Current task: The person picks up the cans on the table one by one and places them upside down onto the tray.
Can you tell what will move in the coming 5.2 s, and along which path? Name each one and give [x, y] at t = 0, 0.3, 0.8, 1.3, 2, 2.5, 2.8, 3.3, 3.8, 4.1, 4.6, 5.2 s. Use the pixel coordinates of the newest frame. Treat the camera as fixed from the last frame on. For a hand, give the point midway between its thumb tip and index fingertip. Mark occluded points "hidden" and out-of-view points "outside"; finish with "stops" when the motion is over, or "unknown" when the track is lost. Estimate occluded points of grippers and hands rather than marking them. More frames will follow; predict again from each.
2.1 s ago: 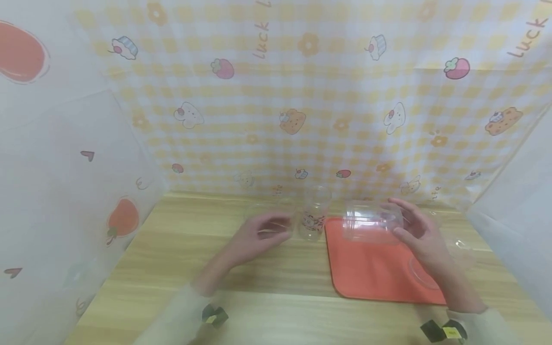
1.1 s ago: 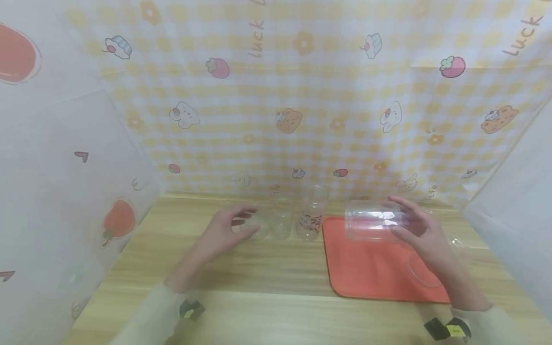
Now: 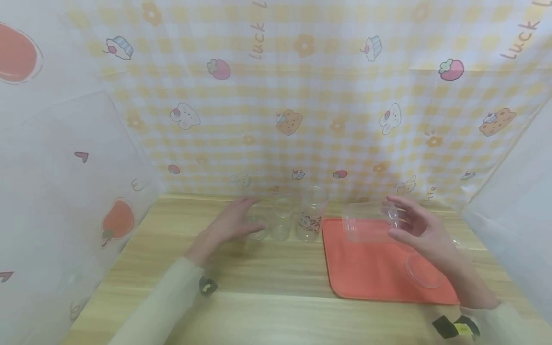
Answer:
large clear plastic can: [370, 222] [367, 224] [365, 224] [362, 224] [360, 221] [362, 220] [366, 220] [373, 222] [379, 225] [381, 226] [383, 229] [383, 230]
right hand: [388, 216] [385, 217] [383, 219] [380, 219] [377, 216] [375, 213] [375, 211] [373, 211] [371, 215] [371, 217] stops

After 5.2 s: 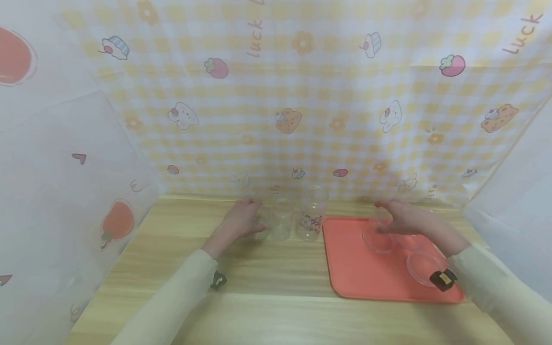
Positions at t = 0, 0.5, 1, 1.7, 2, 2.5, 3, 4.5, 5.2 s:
short clear plastic can: [254, 221] [254, 221] [254, 221] [255, 222] [254, 222] [250, 219] [244, 219] [236, 232] [241, 235]
left hand: [261, 216] [260, 216] [261, 216] [261, 217] [260, 216] [252, 211] [244, 210] [232, 222] [235, 226]
right hand: [374, 219] [371, 217] [373, 211] [392, 207] [394, 212] [402, 216] [410, 220] [418, 227] [412, 226]

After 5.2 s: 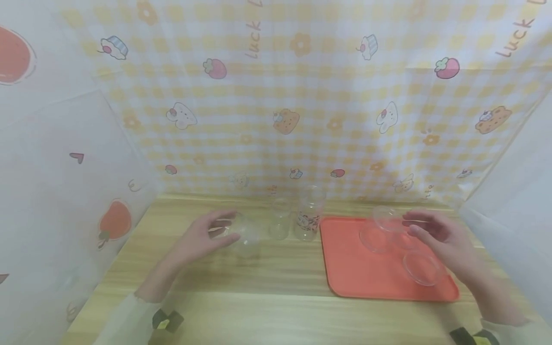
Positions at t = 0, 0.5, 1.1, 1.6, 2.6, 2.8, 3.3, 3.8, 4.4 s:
short clear plastic can: [239, 235] [245, 235] [250, 233] [255, 232] [262, 232] [262, 232] [266, 232] [272, 231] [275, 232]
left hand: [233, 226] [238, 226] [240, 224] [245, 225] [249, 225] [250, 225] [254, 226] [261, 227] [264, 227]
right hand: [408, 225] [406, 225] [399, 223] [392, 224] [381, 225] [378, 225] [370, 224] [365, 224] [355, 225]

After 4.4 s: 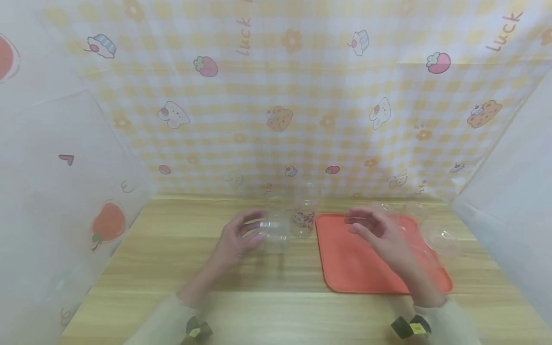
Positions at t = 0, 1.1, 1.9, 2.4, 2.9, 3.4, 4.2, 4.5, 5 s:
short clear plastic can: [270, 230] [278, 232] [286, 233] [291, 234] [297, 235] [301, 236] [310, 236] [316, 236] [324, 236]
left hand: [259, 225] [268, 226] [277, 229] [282, 230] [286, 232] [289, 233] [282, 229] [276, 229] [262, 222]
right hand: [350, 221] [333, 224] [324, 226] [319, 230] [313, 234] [310, 236] [316, 236] [322, 237] [332, 237]

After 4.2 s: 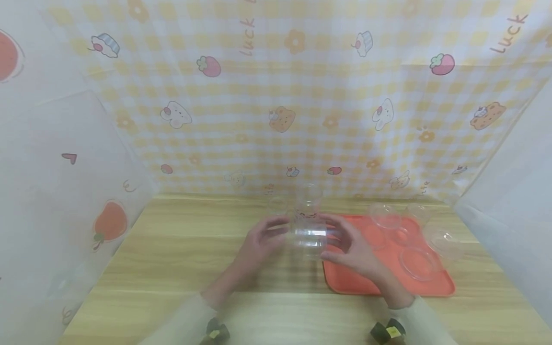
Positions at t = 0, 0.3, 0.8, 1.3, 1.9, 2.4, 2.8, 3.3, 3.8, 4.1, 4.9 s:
short clear plastic can: [311, 237] [318, 236] [326, 237] [331, 238] [335, 239] [338, 240] [340, 241] [341, 243] [343, 244] [345, 244] [354, 248]
left hand: [283, 230] [277, 229] [264, 222] [259, 212] [272, 207] [281, 202] stops
right hand: [318, 237] [324, 238] [334, 238] [339, 238] [344, 238] [347, 238] [349, 241] [349, 242] [349, 242] [352, 242] [357, 247]

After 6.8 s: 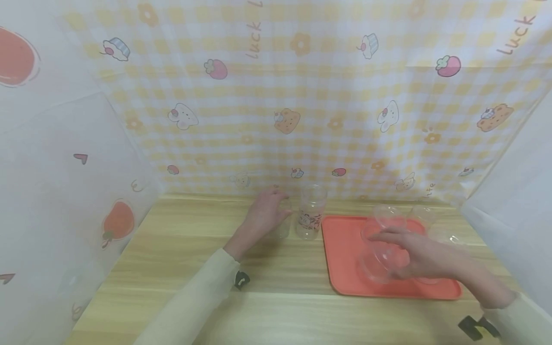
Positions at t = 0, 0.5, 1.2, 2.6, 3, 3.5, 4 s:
short clear plastic can: [380, 261] [386, 264] [391, 268] [390, 268] [391, 268] [392, 267] [398, 263]
slim clear plastic can: [279, 218] [279, 218] [279, 218] [279, 218] [279, 218] [279, 216] [270, 210]
left hand: [287, 205] [287, 205] [288, 206] [287, 205] [287, 205] [287, 205] [278, 197]
right hand: [374, 260] [381, 264] [386, 268] [381, 269] [383, 266] [384, 266] [388, 259]

